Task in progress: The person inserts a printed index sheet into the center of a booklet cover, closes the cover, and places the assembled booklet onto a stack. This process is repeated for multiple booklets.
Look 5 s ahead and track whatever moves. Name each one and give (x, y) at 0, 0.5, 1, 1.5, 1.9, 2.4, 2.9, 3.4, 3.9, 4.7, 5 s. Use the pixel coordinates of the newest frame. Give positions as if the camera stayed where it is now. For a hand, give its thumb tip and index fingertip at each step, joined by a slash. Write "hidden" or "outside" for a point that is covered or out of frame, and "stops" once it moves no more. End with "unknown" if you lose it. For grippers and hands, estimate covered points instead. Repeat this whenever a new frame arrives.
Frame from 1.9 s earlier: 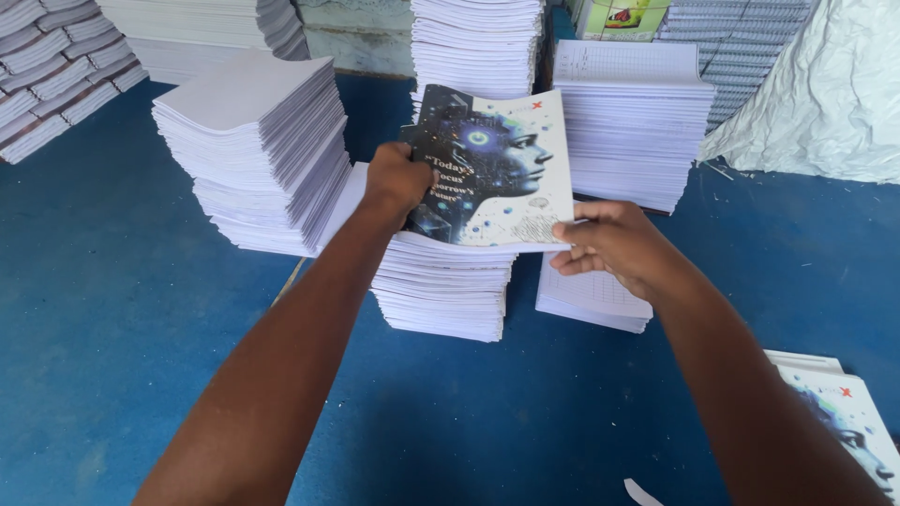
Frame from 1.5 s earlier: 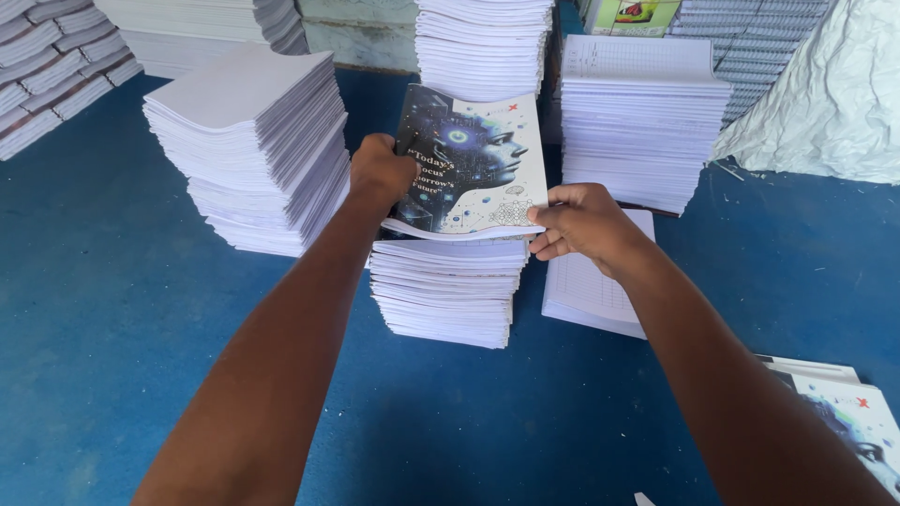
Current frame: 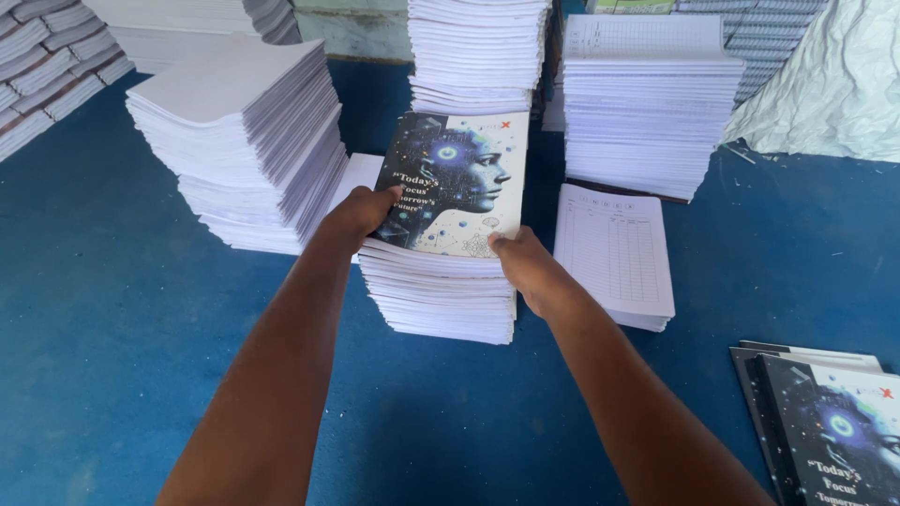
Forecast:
folded cover with face artwork: (858, 447) (858, 447) (858, 447) (858, 447) (858, 447) (858, 447) (858, 447) (858, 447) (858, 447) (858, 447) (832, 450)
left hand: (412, 180)/(400, 209) (404, 182)/(387, 202) (402, 185)/(378, 155) (397, 187)/(383, 159) (387, 207)/(388, 174) (488, 316)/(486, 277) (550, 478)/(544, 446) outside/(558, 488) outside/(546, 489) (546, 502)/(543, 469) (544, 497)/(543, 462)
right hand: (492, 236)/(503, 236) (491, 235)/(503, 235) (486, 238)/(498, 233) (484, 247)/(489, 249) (526, 331)/(537, 326) (542, 382)/(555, 367) (560, 436)/(575, 422) outside/(580, 469) (561, 498)/(566, 456) (697, 435)/(732, 410) (741, 451)/(804, 466)

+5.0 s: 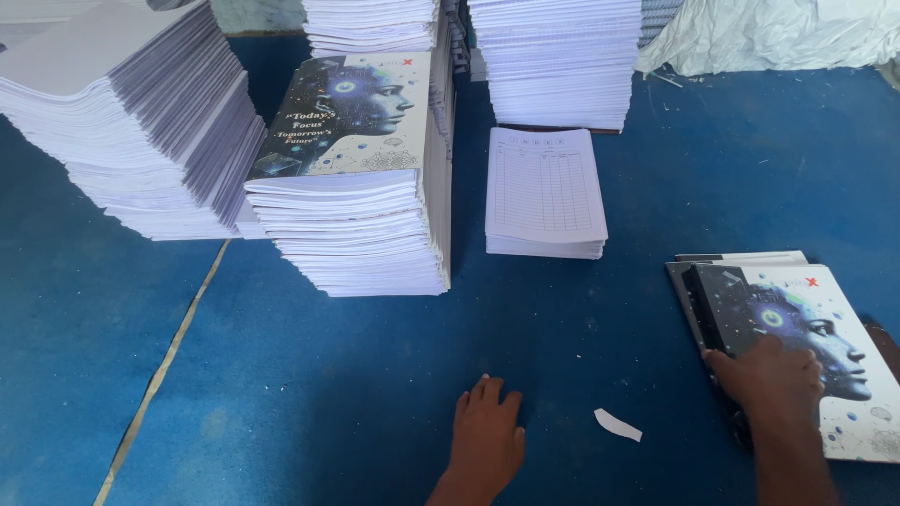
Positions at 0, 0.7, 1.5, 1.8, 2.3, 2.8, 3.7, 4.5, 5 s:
folded cover with face artwork: (796, 351) (788, 351) (689, 348) (660, 354) (618, 361) (611, 363) stops
left hand: (520, 432)/(516, 399) (522, 425)/(517, 394) (527, 399)/(521, 394) (535, 395)/(527, 398) (573, 417)/(568, 405) (556, 420)/(548, 399) (552, 423)/(530, 388) (554, 432)/(535, 392) (546, 427)/(533, 391)
right hand: (708, 357)/(768, 360) (713, 370)/(747, 369) (629, 361)/(641, 367) (599, 368)/(611, 368) (557, 374)/(570, 368) (554, 376)/(569, 372) (645, 364)/(668, 386) (664, 348)/(678, 352) (657, 334)/(654, 337)

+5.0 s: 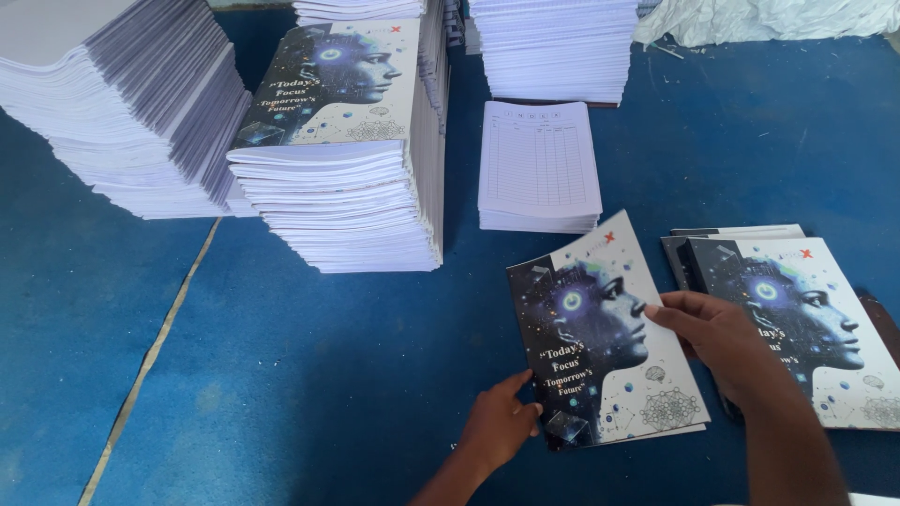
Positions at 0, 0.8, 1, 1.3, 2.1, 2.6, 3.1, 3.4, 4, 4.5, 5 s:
folded cover with face artwork: (602, 337) (571, 350) (569, 352) (560, 355) (539, 356) (541, 356) (533, 360) (531, 361) (525, 361) (516, 362) (516, 366)
left hand: (537, 407)/(525, 371) (529, 398)/(523, 376) (528, 399)/(525, 378) (527, 393)/(526, 381) (450, 306)/(457, 298) (459, 304)/(460, 296) (439, 324)/(442, 327) (423, 339)/(422, 348) (402, 357)/(375, 325) (398, 358)/(389, 335) (413, 357)/(411, 347)
right hand: (652, 314)/(649, 316) (563, 336)/(558, 334) (555, 343)/(554, 335) (534, 359)/(553, 340) (545, 408)/(555, 346) (528, 370)/(555, 347) (528, 392)/(559, 346) (530, 395)/(560, 346) (548, 376)/(561, 341) (577, 362)/(596, 336) (574, 364)/(597, 340)

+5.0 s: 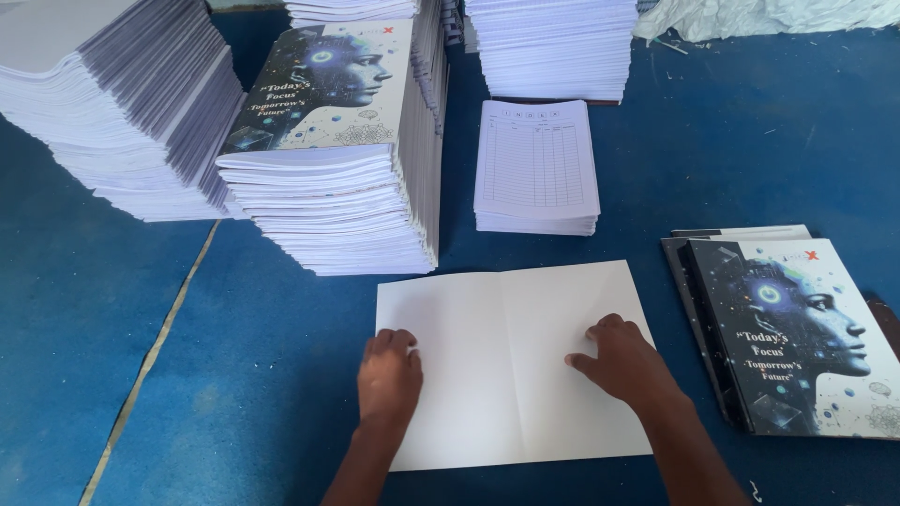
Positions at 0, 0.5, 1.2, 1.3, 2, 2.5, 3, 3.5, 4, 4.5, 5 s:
folded cover with face artwork: (512, 364) (515, 365) (530, 365) stops
bundle of printed index sheets: (536, 156) (536, 156) (536, 156) (536, 156) (547, 156) (555, 156) (556, 176) (566, 202) (577, 217) (587, 265) (613, 299)
left hand: (411, 355)/(410, 345) (472, 323)/(469, 323) (477, 228)/(478, 230) (476, 215)/(475, 214) (493, 185)/(492, 198) (517, 184)/(508, 186) (512, 225)/(504, 222) (518, 250)/(517, 243) (521, 284)/(524, 274) (527, 327)/(528, 316) (552, 362)/(553, 348)
right hand: (571, 362)/(595, 338) (573, 354)/(593, 335) (574, 362)/(593, 340) (575, 363)/(594, 341) (571, 371)/(592, 346) (570, 374)/(590, 349) (566, 369)/(588, 348) (587, 337)/(590, 330) (622, 321)/(613, 317) (684, 272)/(636, 288) (654, 312)/(649, 308)

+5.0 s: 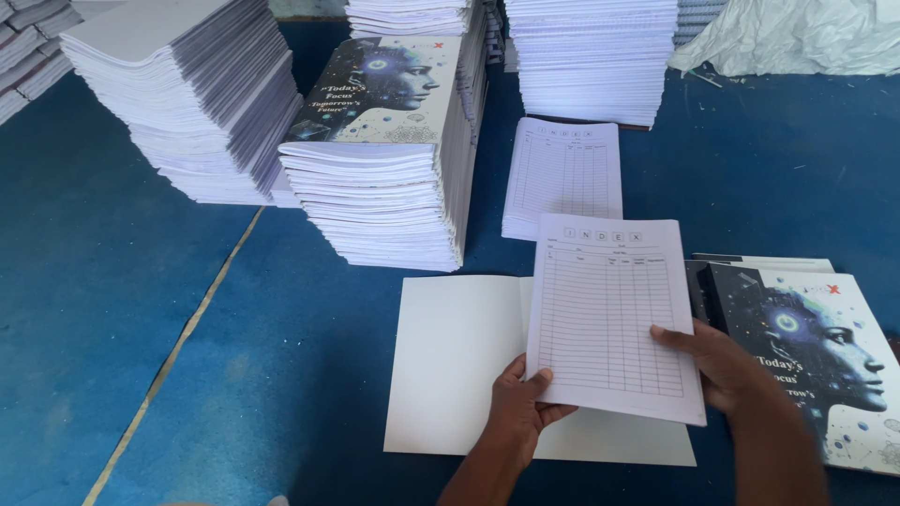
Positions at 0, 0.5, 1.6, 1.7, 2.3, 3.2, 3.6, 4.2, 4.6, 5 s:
folded cover with face artwork: (527, 365) (527, 365) (535, 364) (529, 363) (521, 370) (519, 378) (517, 378) (513, 373) (507, 376) (506, 366)
bundle of printed index sheets: (613, 313) (625, 323) (612, 336) (607, 336) (600, 347) (598, 349) (596, 350) (592, 355) stops
left hand: (546, 368)/(549, 356) (555, 386)/(546, 380) (408, 338)/(408, 341) (404, 336)/(405, 338) (403, 330)/(405, 332) (458, 338)/(443, 318) (481, 341)/(468, 315) (489, 357)/(501, 359) (487, 348)/(484, 349) (470, 338)/(507, 353)
right hand: (654, 331)/(651, 329) (666, 344)/(668, 327) (652, 351)/(655, 341) (646, 351)/(646, 339) (640, 361)/(641, 348) (637, 365)/(636, 348) (635, 366)/(634, 350) (627, 370)/(629, 353) (622, 372)/(622, 358) (621, 375)/(620, 362)

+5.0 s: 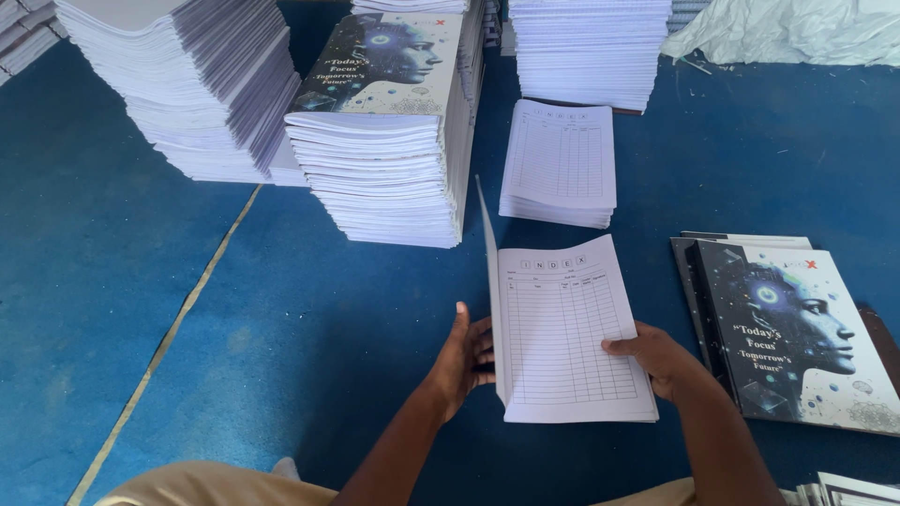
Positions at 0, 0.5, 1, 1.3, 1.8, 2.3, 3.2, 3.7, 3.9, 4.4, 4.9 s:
folded cover with face artwork: (496, 320) (533, 313) (544, 312) (549, 313) (562, 320) (565, 325) (558, 334) (554, 332) (553, 330) (551, 326) (551, 289)
bundle of printed index sheets: (572, 330) (584, 339) (587, 344) (586, 349) hidden hidden hidden hidden hidden hidden hidden
left hand: (462, 303)/(496, 322) (471, 309)/(490, 325) (481, 319)/(491, 329) (494, 333)/(499, 328) (488, 374)/(505, 333) (497, 383)/(508, 340) (494, 366)/(506, 345) (505, 344)/(508, 331) (505, 346)/(502, 326) (499, 356)/(493, 307) (497, 329)/(490, 278)
right hand: (604, 343)/(604, 332) (600, 345)/(604, 334) (597, 345)/(597, 333) (597, 338)/(593, 332) (610, 332)/(598, 337) (615, 347)/(624, 347) (601, 347)/(622, 355) (596, 347)/(616, 358) (594, 346)/(612, 359) (589, 344)/(604, 354) (599, 321)/(589, 328)

